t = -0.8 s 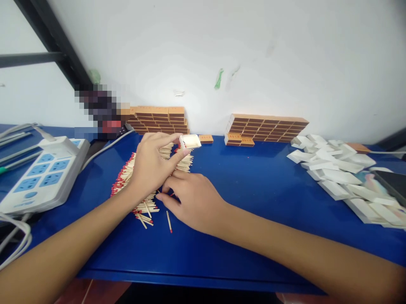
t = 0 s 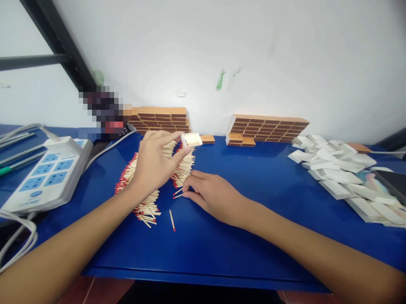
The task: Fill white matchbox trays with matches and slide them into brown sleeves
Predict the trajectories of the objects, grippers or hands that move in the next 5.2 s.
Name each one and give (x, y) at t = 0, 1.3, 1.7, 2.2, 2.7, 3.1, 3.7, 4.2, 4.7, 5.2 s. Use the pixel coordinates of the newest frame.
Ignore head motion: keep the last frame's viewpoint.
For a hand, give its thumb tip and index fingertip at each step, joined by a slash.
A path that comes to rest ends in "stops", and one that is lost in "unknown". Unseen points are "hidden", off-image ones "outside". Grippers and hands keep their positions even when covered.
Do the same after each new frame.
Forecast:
white matchbox tray: (192, 140) (205, 157) (196, 145) (196, 145) (197, 146) (197, 147) (197, 150) (197, 151) (204, 157) (206, 159)
single red-tipped match: (172, 220) (172, 220) (172, 220) (172, 220) (172, 220) (179, 219) (186, 208) (189, 205) (206, 153) hidden
small bunch of matches: (178, 194) (205, 157) hidden hidden hidden hidden hidden hidden hidden hidden
single red-tipped match: hidden hidden hidden (183, 188) (178, 228) (179, 222) (187, 211) (189, 206) (206, 154) hidden
left hand: (190, 147)/(187, 137) (205, 164)/(201, 149) (196, 152)/(190, 141) (194, 152)/(190, 142) (197, 153)/(191, 142) (197, 154)/(192, 142) (196, 157)/(192, 142) (196, 157)/(193, 144) (201, 166)/(199, 150) (204, 166)/(201, 151)
right hand: (186, 193)/(186, 195) (211, 156)/(210, 159) (191, 187)/(192, 188) (192, 188)/(193, 191) (186, 217)/(184, 219) (185, 212)/(188, 214) (197, 202)/(198, 207) (196, 198)/(198, 203) (216, 154)/(216, 158) (215, 156)/(212, 159)

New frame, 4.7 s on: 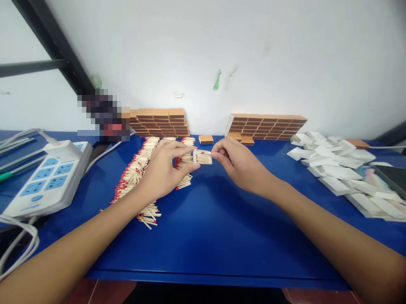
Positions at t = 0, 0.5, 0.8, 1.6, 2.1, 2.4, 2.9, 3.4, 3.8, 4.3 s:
white matchbox tray: (202, 157) (205, 158) (194, 145) (195, 150) (203, 157) (204, 157) (196, 146) (197, 148) (196, 150) (203, 157)
small bunch of matches: hidden hidden (184, 186) (191, 185) (205, 153) (205, 156) hidden hidden hidden hidden
small bunch of matches: hidden hidden hidden hidden (187, 188) (187, 188) (184, 189) (181, 187) (190, 184) (204, 154)
left hand: (200, 165)/(197, 149) (203, 166)/(199, 151) (193, 152)/(189, 141) (194, 156)/(189, 143) (200, 165)/(197, 148) (202, 165)/(198, 148) (195, 153)/(190, 142) (197, 155)/(191, 142) (195, 155)/(190, 143) (202, 165)/(199, 149)
right hand: (214, 153)/(214, 157) (213, 155)/(210, 158) (196, 182)/(194, 183) (199, 179)/(201, 183) (213, 153)/(214, 155) (212, 154)/(212, 156) (193, 187)/(190, 188) (187, 185)/(186, 187) (193, 183)/(196, 185) (210, 154)/(210, 156)

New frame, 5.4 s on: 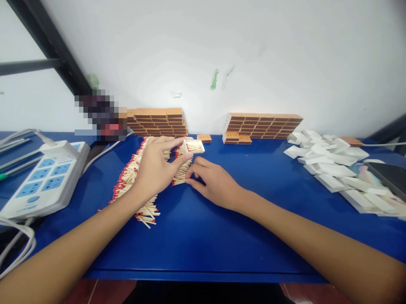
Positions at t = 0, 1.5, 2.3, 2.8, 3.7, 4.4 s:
white matchbox tray: (194, 147) (195, 149) (200, 156) (199, 152) (195, 149) (203, 158)
small bunch of matches: (180, 182) (190, 185) (201, 154) (199, 152) hidden hidden
small bunch of matches: hidden hidden (187, 182) (187, 182) (180, 190) (203, 154)
left hand: (194, 152)/(187, 141) (194, 155)/(189, 144) (198, 163)/(195, 149) (198, 159)/(193, 147) (195, 155)/(189, 143) (202, 165)/(198, 150)
right hand: (188, 180)/(188, 181) (199, 183)/(200, 185) (210, 154)/(212, 156) (206, 158)/(206, 160) (189, 187)/(190, 189) (210, 154)/(211, 156)

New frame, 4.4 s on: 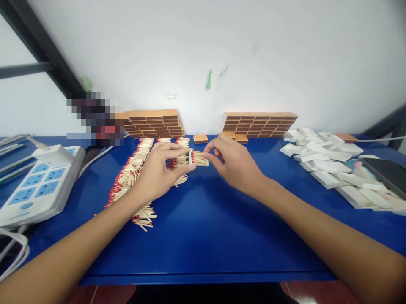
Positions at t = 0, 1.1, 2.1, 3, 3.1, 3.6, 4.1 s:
white matchbox tray: (199, 159) (186, 146) (187, 146) (193, 152) (195, 154) (196, 156) (207, 178)
small bunch of matches: hidden (176, 184) (175, 189) (194, 154) (194, 154) hidden hidden
left hand: (198, 166)/(194, 151) (186, 152)/(183, 144) (186, 152)/(183, 144) (192, 160)/(188, 146) (193, 161)/(189, 148) (196, 163)/(193, 154) (204, 184)/(202, 173)
right hand: (206, 154)/(207, 156) (186, 185)/(186, 188) (184, 187)/(182, 188) (204, 154)/(204, 156) (202, 156)/(202, 159) (199, 159)/(201, 161) (209, 173)/(209, 167)

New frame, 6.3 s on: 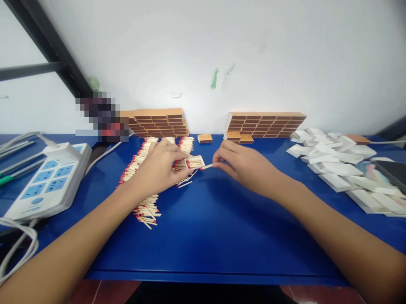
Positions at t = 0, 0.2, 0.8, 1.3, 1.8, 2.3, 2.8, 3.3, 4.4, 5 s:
white matchbox tray: (195, 163) (199, 166) (193, 157) (192, 156) (192, 158) (195, 162) (203, 172) (192, 157) stops
small bunch of matches: hidden hidden (185, 183) (183, 185) (183, 190) (197, 168) (204, 171) hidden hidden hidden
small bunch of matches: hidden hidden hidden hidden hidden hidden hidden (193, 175) (195, 197) (182, 186)
left hand: (193, 170)/(190, 161) (197, 174)/(195, 164) (192, 165)/(188, 157) (189, 163)/(185, 156) (189, 163)/(185, 157) (191, 167)/(188, 160) (200, 180)/(199, 170) (189, 164)/(185, 157) stops
right hand: (214, 164)/(216, 167) (216, 159)/(217, 161) (203, 173)/(203, 174) (192, 183)/(190, 183) (191, 187)/(191, 186) (202, 172)/(203, 174) (208, 167)/(208, 169) (201, 174)/(198, 175) (199, 194)/(190, 196) (189, 184)/(189, 186)

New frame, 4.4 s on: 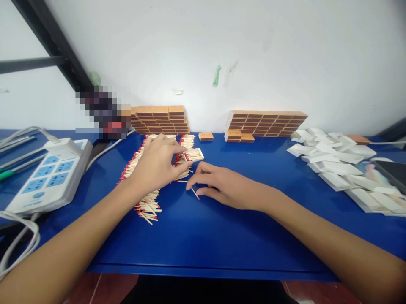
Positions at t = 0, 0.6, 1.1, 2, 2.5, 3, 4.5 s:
white matchbox tray: (193, 155) (193, 154) (193, 158) (199, 166) (203, 172) (204, 173) (208, 179)
small bunch of matches: (195, 193) (183, 183) (190, 181) (200, 167) hidden hidden hidden
left hand: (191, 161)/(187, 155) (190, 160)/(185, 153) (191, 164)/(188, 154) (197, 173)/(195, 163) (200, 179)/(198, 172) (201, 181)/(202, 172) (202, 180)/(204, 182)
right hand: (199, 191)/(191, 193) (189, 181)/(190, 182) (197, 180)/(197, 178) (206, 167)/(206, 169) (207, 170)/(208, 171) (208, 172)/(210, 174) (212, 179)/(206, 181)

